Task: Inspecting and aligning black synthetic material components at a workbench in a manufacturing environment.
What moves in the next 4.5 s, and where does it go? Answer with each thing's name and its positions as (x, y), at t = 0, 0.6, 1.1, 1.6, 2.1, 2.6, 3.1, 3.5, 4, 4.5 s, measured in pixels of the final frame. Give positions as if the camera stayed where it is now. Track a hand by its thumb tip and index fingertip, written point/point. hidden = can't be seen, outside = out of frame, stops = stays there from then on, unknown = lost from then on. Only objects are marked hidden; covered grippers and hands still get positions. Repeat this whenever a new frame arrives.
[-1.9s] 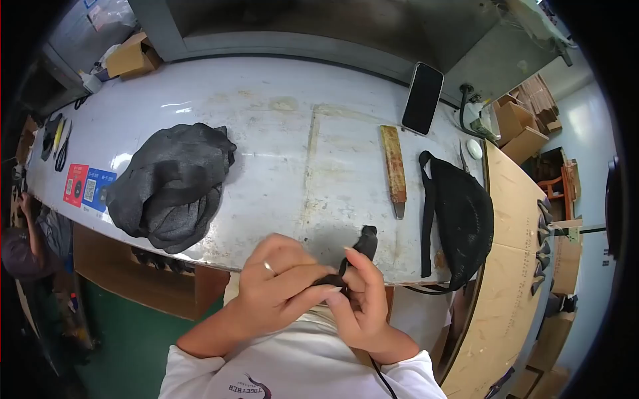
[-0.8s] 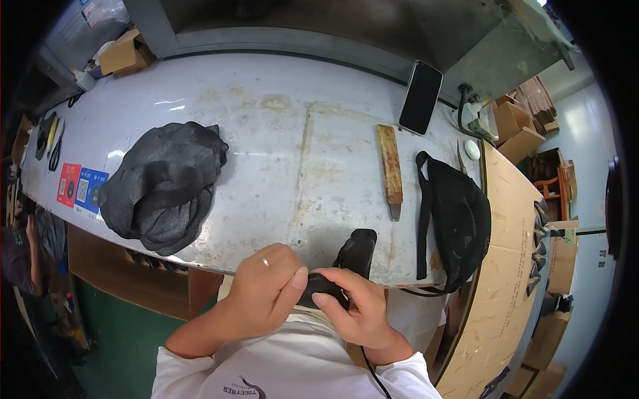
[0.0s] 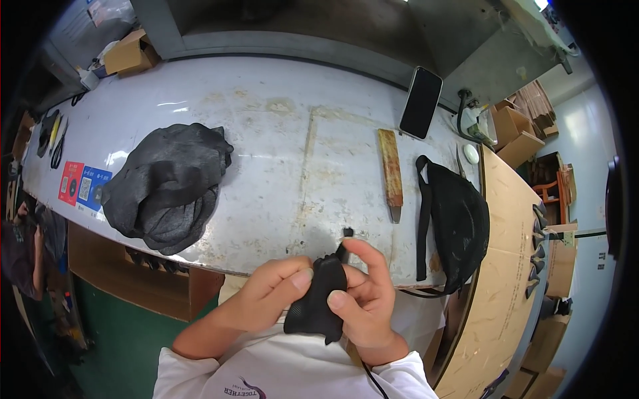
black fabric-covered saddle pad: (319, 296) (327, 285) (331, 273) (339, 265) (361, 264) (302, 195) (144, 252) hidden hidden hidden
left hand: (306, 272)/(304, 292) (312, 255)/(308, 278) (318, 252)/(330, 263) (345, 284)/(345, 256) (295, 241)/(309, 262) (261, 224)/(287, 265) (261, 224)/(284, 232) (269, 227)/(293, 247) (312, 262)/(316, 266) (324, 237)/(316, 251)
right hand: (331, 294)/(346, 237) (342, 274)/(357, 220) (353, 258)/(371, 213) (361, 242)/(365, 209) (442, 240)/(404, 230) (305, 307)/(321, 251) (255, 319)/(240, 294) (303, 303)/(297, 292) (513, 315)/(513, 312) (530, 294)/(524, 291)

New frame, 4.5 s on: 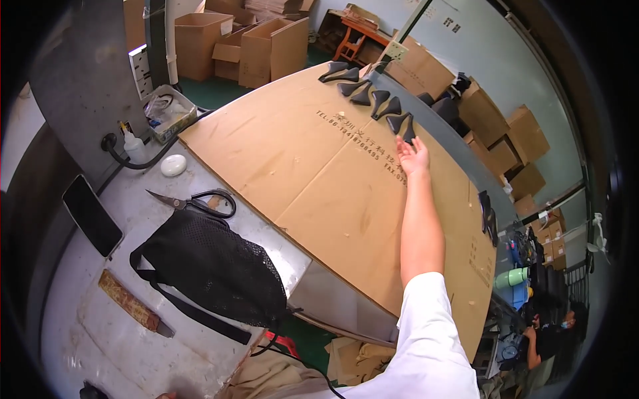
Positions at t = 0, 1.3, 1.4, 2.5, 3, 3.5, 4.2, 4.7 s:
black split foam saddle pad: (401, 125) outside outside outside stops
left hand: (163, 397)/outside outside outside outside unknown
right hand: (416, 136)/(410, 139) outside outside outside outside unknown

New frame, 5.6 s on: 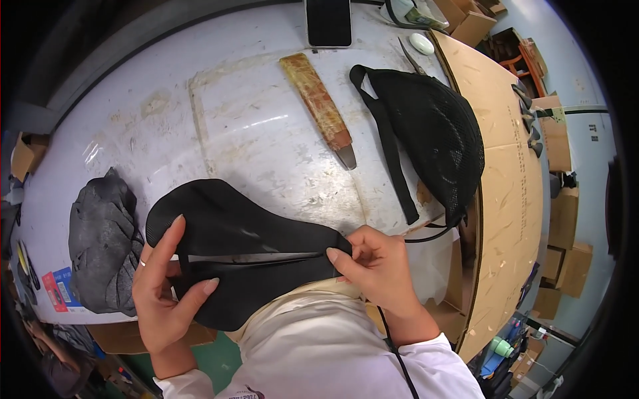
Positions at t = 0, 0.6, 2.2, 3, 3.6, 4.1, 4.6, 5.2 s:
black split foam saddle pad: (245, 257) (246, 251) (314, 365) (395, 282) (348, 291) (399, 317) (420, 321) (396, 330)
black fabric saddle cover: (240, 249) (244, 246) (244, 363) (336, 345) (354, 361) (374, 368) (376, 363) (376, 363)
left hand: (213, 286)/(179, 222) (191, 273)/(147, 235) (175, 326)/(164, 310) (252, 321)/(261, 308) (253, 330)/(264, 316) (280, 344)/(292, 330) (277, 346)/(286, 332) (296, 350)/(296, 340)
right hand: (334, 254)/(345, 258) (334, 248)/(347, 247) (387, 355)/(427, 309) (339, 235)/(350, 203) (332, 343)/(314, 320) (325, 340)/(322, 336) (315, 333)/(311, 326) (320, 342)/(326, 341)

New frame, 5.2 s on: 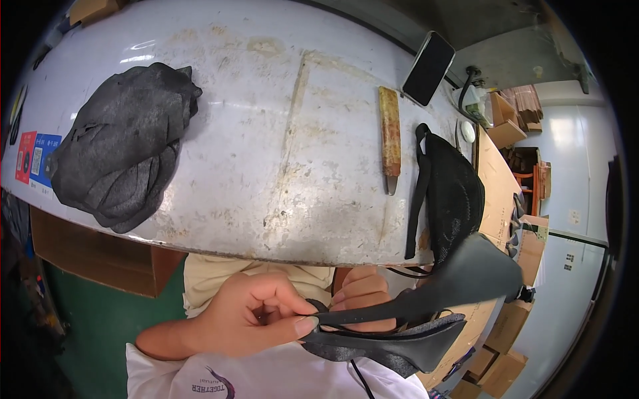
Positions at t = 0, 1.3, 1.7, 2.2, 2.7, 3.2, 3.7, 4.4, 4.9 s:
black split foam saddle pad: (429, 304) (403, 270) (402, 261) (342, 273) (353, 277) (352, 276) (327, 305) (337, 310) (320, 322)
black fabric saddle cover: (379, 349) (404, 309) (408, 289) (390, 326) (389, 293) (387, 300) (331, 346) (339, 350) (317, 363)
left hand: (304, 325)/(307, 315) (292, 328)/(318, 293) (304, 336)/(330, 300) (312, 273)/(289, 192) (316, 267)/(313, 198) (318, 272)/(310, 202) (303, 301)/(319, 245) (311, 308)/(327, 245) (323, 326)/(356, 268)
right hand: (322, 324)/(340, 321) (372, 289)/(350, 288) (376, 291)/(355, 282) (308, 335)/(301, 325) (344, 308)/(343, 301) (315, 314)/(330, 283) (339, 310)/(350, 297) (344, 310)/(358, 298) (321, 322)/(331, 315)

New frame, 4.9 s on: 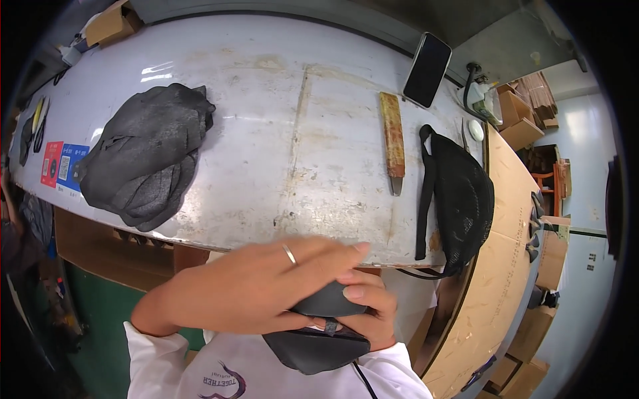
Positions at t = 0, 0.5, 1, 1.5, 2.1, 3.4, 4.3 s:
black split foam saddle pad: (319, 314) (324, 321) (344, 306) (314, 247) (335, 267) (321, 272) (327, 306)
black fabric saddle cover: (315, 354) (316, 351) (341, 332) (343, 248) (334, 283) (338, 230) (347, 281)
left hand: (320, 317)/(351, 260) (318, 319)/(339, 290) (316, 309)/(341, 275) (296, 275)/(248, 177) (311, 298)/(298, 246) (267, 326)/(212, 220) (275, 328)/(314, 270)
right hand: (324, 317)/(332, 309) (329, 332)/(345, 312) (326, 329)/(362, 268) (389, 275)/(367, 272) (340, 302)/(340, 290) (430, 287)/(411, 271) (329, 304)/(325, 285)

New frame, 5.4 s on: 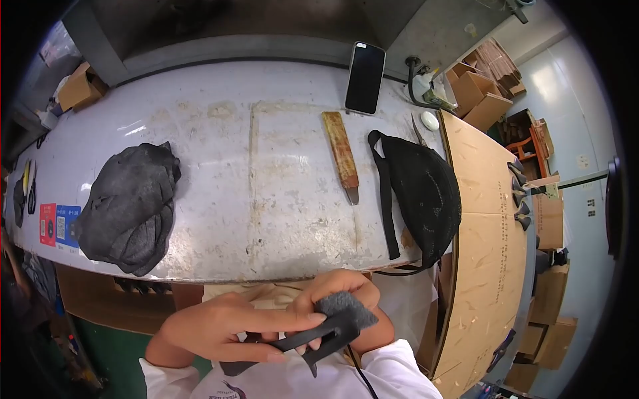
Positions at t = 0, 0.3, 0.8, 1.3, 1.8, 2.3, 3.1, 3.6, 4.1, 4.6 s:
black split foam saddle pad: (305, 341) (300, 341) (301, 342) (303, 342) (312, 326) (314, 325) (314, 324) (326, 324) (327, 297) (322, 303)
black fabric saddle cover: (327, 324) (321, 327) (325, 326) (324, 324) (319, 326) (309, 328) (312, 332) (325, 334) (336, 302) (332, 312)
left hand: (280, 359)/(311, 316) (277, 359)/(309, 318) (286, 355)/(317, 313) (288, 339)/(315, 307) (290, 340)/(310, 284) (277, 322)/(282, 287) (287, 331)/(300, 300) (292, 331)/(308, 303) (284, 333)/(293, 284) (283, 325)/(294, 285)
right hand: (355, 313)/(329, 328) (331, 304)/(318, 311) (319, 315)/(325, 304) (327, 312)/(330, 303) (339, 321)/(333, 304) (308, 318)/(308, 301) (300, 340)/(292, 309) (339, 297)/(296, 311) (309, 342)/(284, 311) (305, 324)/(271, 302)

